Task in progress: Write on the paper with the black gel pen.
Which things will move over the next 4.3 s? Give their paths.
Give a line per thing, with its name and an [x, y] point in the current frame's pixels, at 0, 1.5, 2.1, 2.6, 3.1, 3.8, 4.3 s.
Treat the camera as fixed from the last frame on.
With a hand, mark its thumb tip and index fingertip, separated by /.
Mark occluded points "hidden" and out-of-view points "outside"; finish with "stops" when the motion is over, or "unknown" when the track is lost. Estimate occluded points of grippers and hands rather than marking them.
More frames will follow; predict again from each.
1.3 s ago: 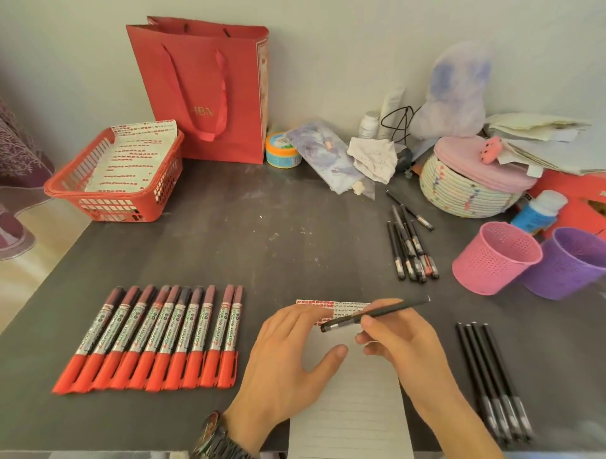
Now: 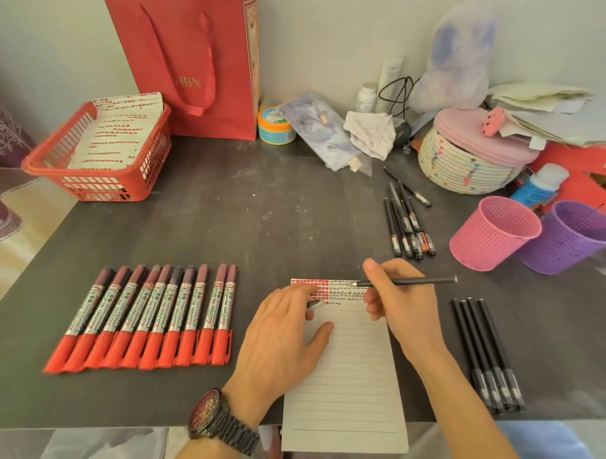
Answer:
black gel pen: [402, 281] [385, 283] [425, 283] [496, 309] [474, 309] [494, 325] [577, 356]
left hand: [332, 324]/[320, 295] [333, 325]/[316, 302] [311, 292]/[317, 307] [345, 280]/[348, 268] [352, 283]/[357, 268] [388, 330]/[387, 292] [326, 331]/[316, 299]
right hand: [367, 261]/[369, 280] [356, 277]/[362, 294] [398, 267]/[379, 270] [439, 287]/[429, 289] [428, 296]/[419, 294] [428, 311]/[415, 298] [537, 355]/[556, 327]

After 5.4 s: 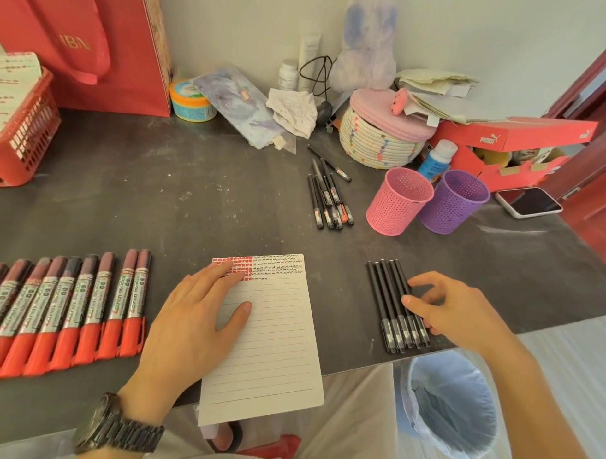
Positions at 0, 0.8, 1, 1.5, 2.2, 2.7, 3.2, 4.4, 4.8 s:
black gel pen: [314, 202] [314, 202] [312, 198] [310, 216] [281, 285] [277, 293] [318, 257] [307, 250] [307, 249]
left hand: [247, 304]/[241, 275] [247, 302]/[242, 272] [246, 299]/[242, 268] [245, 298]/[240, 268] [256, 304]/[251, 282] [257, 304]/[219, 333] [247, 302]/[223, 300] stops
right hand: [402, 296]/[406, 285] [312, 205]/[321, 202] [309, 204]/[325, 205] [303, 222]/[300, 234] [258, 293]/[259, 285] [266, 289]/[256, 296] [303, 237]/[297, 252] [277, 243]/[283, 261] [278, 245]/[284, 263]

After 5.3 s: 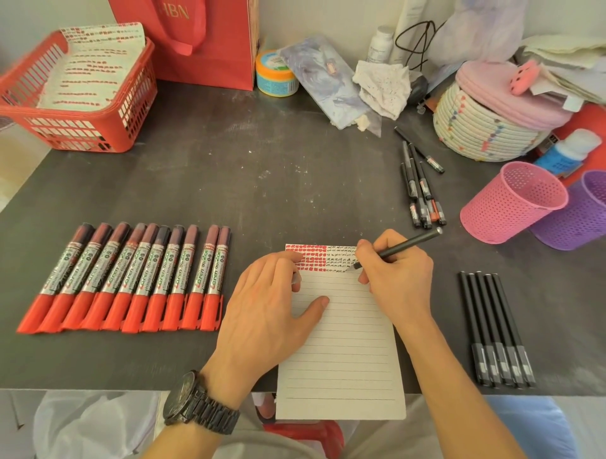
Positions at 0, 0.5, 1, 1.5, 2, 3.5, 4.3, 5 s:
black gel pen: [396, 249] [429, 249] [464, 293] [468, 306] [445, 302] [537, 337] hidden hidden
left hand: [324, 299]/[296, 290] [315, 284]/[296, 286] [342, 277]/[362, 259] [357, 283]/[368, 263] [373, 292]/[385, 271] [325, 292]/[323, 256] [324, 287]/[321, 259] [323, 285]/[323, 256]
right hand: [362, 242]/[367, 261] [407, 222]/[390, 243] [441, 284]/[419, 277] [442, 297]/[431, 292] [427, 296]/[413, 290] [520, 335]/[530, 322] [411, 198]/[421, 193] [417, 180]/[428, 189]

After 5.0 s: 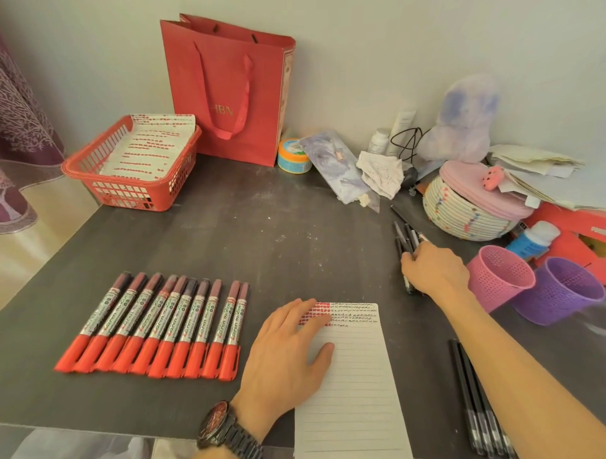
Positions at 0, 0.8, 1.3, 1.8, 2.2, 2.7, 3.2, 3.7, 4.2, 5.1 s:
clear-barreled gel pen: [403, 244] [397, 337] [400, 368] [426, 327] [390, 303] [386, 304] [388, 303] [409, 302] [410, 332] [368, 326]
left hand: [331, 343]/[330, 315] [350, 356]/[345, 338] [361, 366]/[330, 383] [345, 343]/[327, 318] [339, 347]/[325, 304] [339, 346]/[325, 304] [341, 346]/[326, 304] [339, 342]/[327, 307] [329, 321]/[330, 313] [330, 331]/[336, 309]
right hand: [410, 252]/[420, 261] [366, 354]/[355, 345] [372, 362]/[359, 364] [388, 308]/[387, 312] [358, 297]/[365, 317] [357, 299]/[363, 320] [358, 299]/[364, 318] [381, 282]/[377, 303] [385, 324]/[378, 323] [353, 322]/[343, 317]

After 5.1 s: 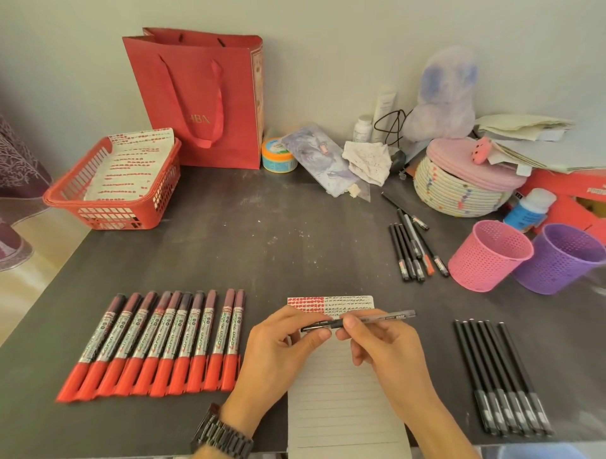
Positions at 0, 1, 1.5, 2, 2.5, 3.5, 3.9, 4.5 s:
clear-barreled gel pen: [360, 320] [568, 359] [537, 374] [534, 378] [536, 380] [533, 374] stops
black gel pen: [405, 252] [405, 252] [405, 252] [405, 252] [405, 252] [401, 241] [407, 269] [382, 322]
left hand: [327, 329]/[331, 305] [331, 340]/[326, 309] [333, 338]/[327, 309] [333, 338]/[328, 308] [332, 341]/[326, 312] [332, 336]/[330, 305] [332, 336]/[329, 304] [353, 348]/[347, 312]
right hand: [348, 317]/[338, 313] [542, 356]/[556, 342] [522, 361]/[524, 355] [519, 365]/[522, 360] [522, 358]/[530, 359] [394, 249]/[405, 254] [401, 273]/[404, 285] [374, 327]/[366, 323]

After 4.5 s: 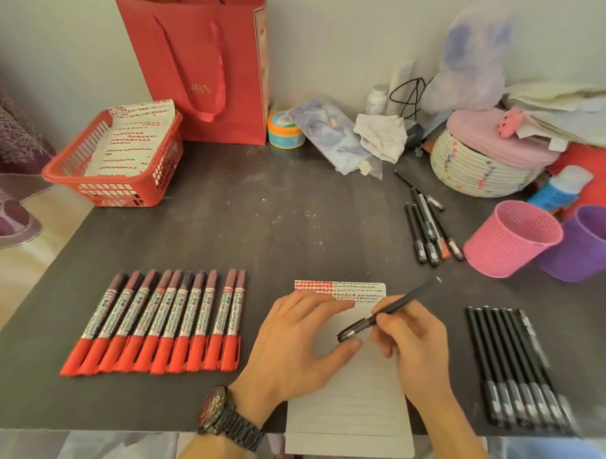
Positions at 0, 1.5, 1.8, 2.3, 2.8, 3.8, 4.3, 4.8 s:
black gel pen: [389, 309] [437, 275] [425, 288] [410, 291] [408, 291] [413, 292] [420, 291] [414, 295]
left hand: [357, 335]/[352, 297] [369, 325]/[350, 281] [369, 325]/[350, 280] [369, 326]/[348, 285] [369, 324]/[347, 290] [369, 322]/[344, 295] [342, 288]/[349, 277] [352, 295]/[351, 288]
right hand: [380, 314]/[371, 310] [414, 254]/[410, 271] [390, 260]/[389, 285] [378, 280]/[391, 301] [376, 281]/[384, 299] [383, 278]/[392, 296] [408, 285]/[397, 282] [404, 288]/[397, 291]

